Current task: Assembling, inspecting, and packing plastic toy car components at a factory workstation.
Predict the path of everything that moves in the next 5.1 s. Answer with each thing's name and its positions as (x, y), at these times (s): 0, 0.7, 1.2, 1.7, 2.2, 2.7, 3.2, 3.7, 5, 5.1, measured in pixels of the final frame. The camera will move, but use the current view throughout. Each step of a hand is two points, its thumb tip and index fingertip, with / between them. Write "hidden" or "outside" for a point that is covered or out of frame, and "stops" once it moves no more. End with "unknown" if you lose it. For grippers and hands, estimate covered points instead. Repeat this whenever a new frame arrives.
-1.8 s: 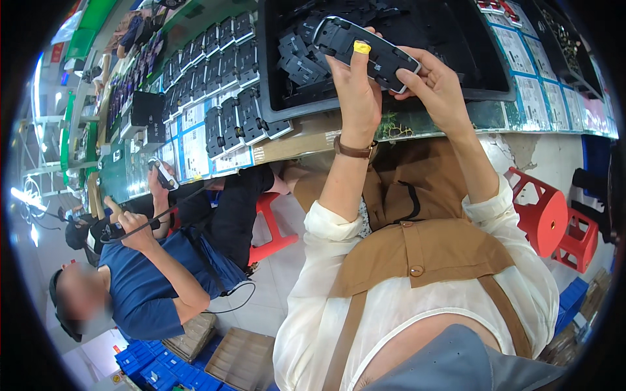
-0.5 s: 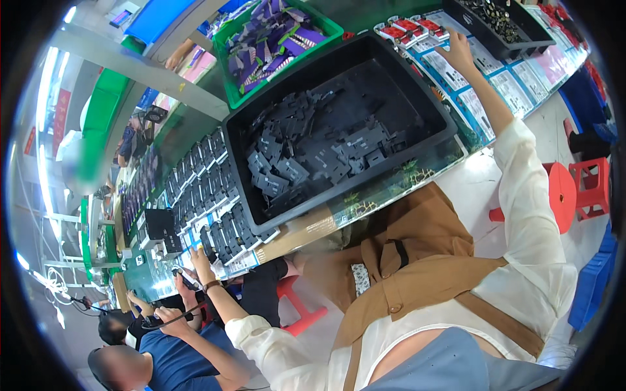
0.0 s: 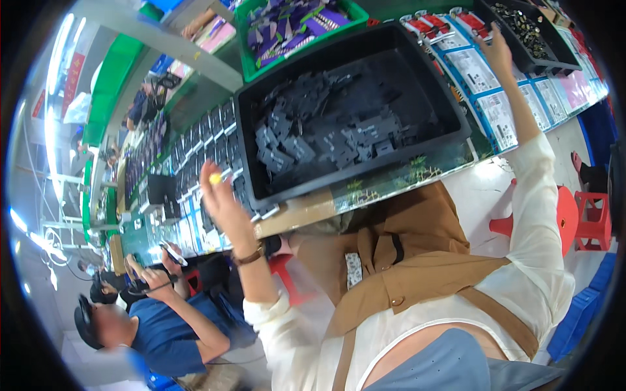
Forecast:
white toy car body with red interior: (472, 23) (307, 136) (321, 131) (333, 130) (318, 134) (317, 132) (317, 135) (313, 139) stops
black plastic base plate: hidden hidden hidden (403, 85) (325, 125) (318, 129) (318, 134) (312, 138) (317, 141) (317, 141)
left hand: (215, 182)/(207, 167) (268, 144)/(292, 121) (282, 137)/(303, 115) (293, 128)/(314, 111) (285, 135)/(307, 113) (316, 132)/(309, 117) (310, 134)/(301, 121) (305, 136)/(296, 125) (307, 143)/(298, 127) (307, 143)/(298, 127)
right hand: (470, 36)/(484, 22) (387, 129)/(394, 120) (387, 81)/(384, 80) (395, 97)/(404, 73) (330, 143)/(334, 110) (329, 145)/(325, 110) (340, 139)/(337, 120) (340, 144)/(342, 115) (340, 149)/(345, 137) (340, 148)/(345, 137)

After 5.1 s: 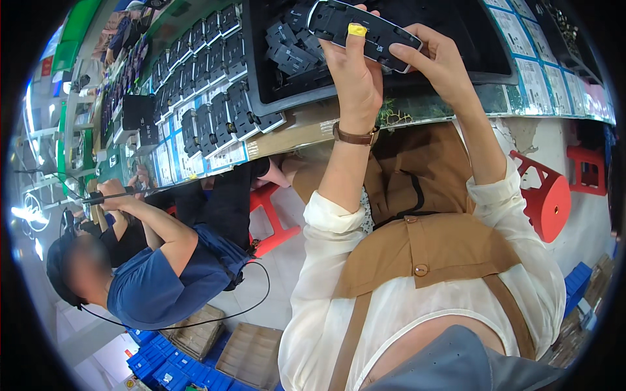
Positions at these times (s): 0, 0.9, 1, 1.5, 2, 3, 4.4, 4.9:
white toy car body with red interior: (365, 36) (367, 36) (364, 33) (167, 121) (174, 146) hidden hidden hidden
black plastic base plate: (366, 36) (368, 35) (365, 33) (167, 121) (174, 145) hidden hidden hidden
white toy car body with red interior: hidden hidden hidden hidden hidden outside (370, 31) (366, 31)
left hand: (358, 31)/(346, 14) (367, 31)/(344, 13) (366, 34)/(344, 19) (161, 127)/(151, 124) (172, 158)/(174, 143) (301, 56)/(296, 34) (319, 29)/(352, 9) (324, 27)/(350, 9)
right hand: (394, 51)/(394, 44) (400, 48)/(393, 41) (400, 46)/(392, 39) (495, 36)/(480, 18) (516, 50)/(508, 44) (488, 16)/(491, 12) (443, 19)/(439, 18) (423, 28)/(449, 31)

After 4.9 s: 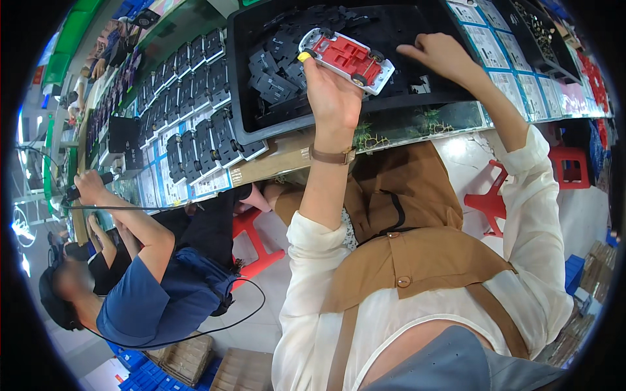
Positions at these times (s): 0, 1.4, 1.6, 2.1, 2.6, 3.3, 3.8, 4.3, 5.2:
white toy car body with red interior: (346, 60) (343, 60) (340, 61) (339, 57) (348, 61) (180, 122) (153, 169) hidden hidden
black plastic base plate: hidden (375, 45) (362, 54) (343, 55) (349, 61) (179, 120) (153, 168) hidden hidden
white toy car body with red interior: outside outside outside outside outside outside outside outside (383, 35)
left hand: (307, 55)/(331, 37) (304, 57)/(332, 33) (305, 58)/(335, 34) (341, 56)/(331, 41) (335, 54)/(336, 40) (170, 128)/(153, 128) (162, 169)/(162, 159) (148, 151)/(146, 143) (356, 37)/(369, 22)
right hand: (400, 51)/(425, 53) (387, 69)/(393, 31) (366, 74)/(373, 37) (361, 77)/(363, 33) (381, 73)/(378, 67) (450, 64)/(433, 41) (502, 69)/(491, 63) (473, 17)/outside (401, 52)/(404, 20)

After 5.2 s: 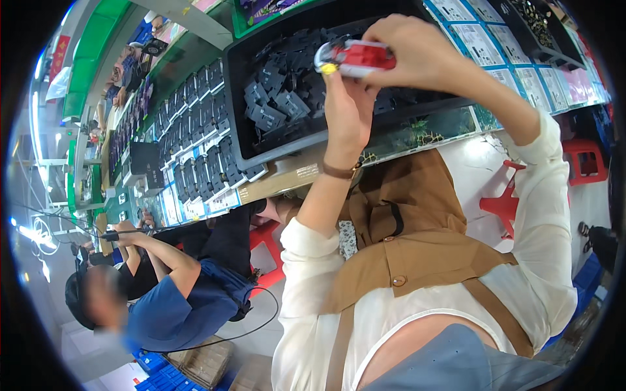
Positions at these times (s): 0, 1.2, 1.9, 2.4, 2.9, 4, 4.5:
white toy car body with red interior: (357, 58) (329, 89) (327, 90) (312, 97) (318, 100) (179, 179) (177, 200)
black plastic base plate: hidden (403, 34) (358, 55) (332, 84) (332, 89) (177, 180) (178, 199)
left hand: (328, 66)/(343, 47) (293, 86)/(320, 62) (285, 91)/(311, 62) (304, 85)/(311, 65) (320, 82)/(311, 69) (168, 183)/(167, 177) (171, 187)/(177, 187)
right hand: (376, 72)/(378, 38) (410, 39)/(406, 39) (374, 80)/(383, 48) (342, 102)/(353, 72) (362, 90)/(360, 71) (498, 83)/(491, 69) (501, 86)/(495, 79)

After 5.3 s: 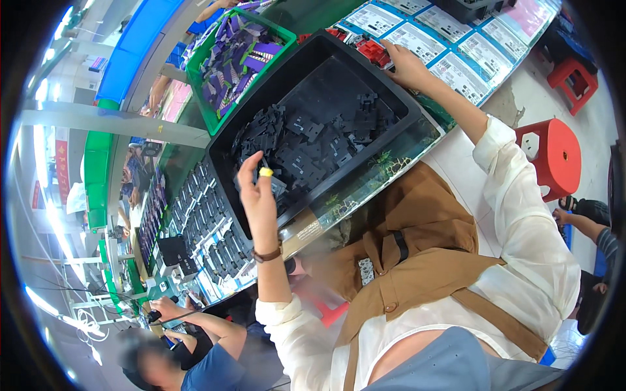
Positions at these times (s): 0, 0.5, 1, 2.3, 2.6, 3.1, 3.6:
white toy car body with red interior: (374, 53) (399, 37) (302, 151) (292, 168) stops
axle with black wheels: hidden hidden hidden (312, 106) (318, 150) (322, 153) (312, 130)
left hand: (263, 175)/(258, 156) (283, 169)/(284, 151) (275, 156)/(286, 131) (264, 173)/(276, 148) stops
right hand: (384, 71)/(383, 40) (407, 57)/(415, 23) (332, 174)/(319, 134) (321, 103)/(302, 91) (318, 158)/(319, 143) (313, 160)/(319, 151) (321, 133)/(304, 121)

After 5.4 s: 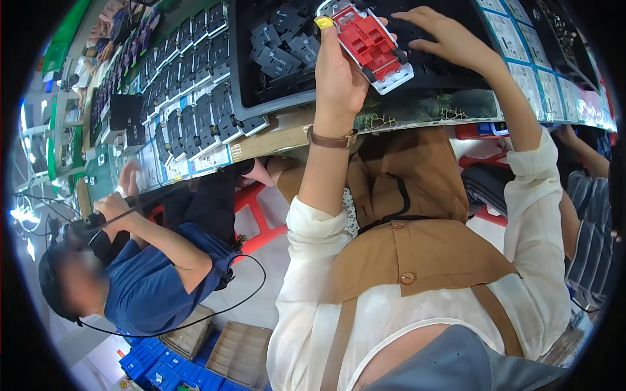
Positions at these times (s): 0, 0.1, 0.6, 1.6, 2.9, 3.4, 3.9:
white toy car body with red interior: (366, 44) (362, 44) (352, 43) (357, 44) (338, 40) (342, 44) (348, 46)
axle with black wheels: (347, 12) (344, 14) (325, 19) (330, 20) hidden hidden hidden
black plastic base plate: hidden hidden hidden hidden (345, 32) (344, 40) (349, 46)
left hand: (313, 31)/(358, 16) (313, 30)/(360, 16) (301, 36)/(340, 14) (309, 35)/(345, 17) (308, 36)/(335, 14) (334, 35)/(328, 18) (329, 37)/(334, 22)
right hand: (413, 40)/(399, 15) (403, 50)/(385, 27) (432, 30)/outside (439, 35)/(444, 10) (354, 50)/(369, 19) (385, 51)/(390, 16) (382, 62)/(377, 39)

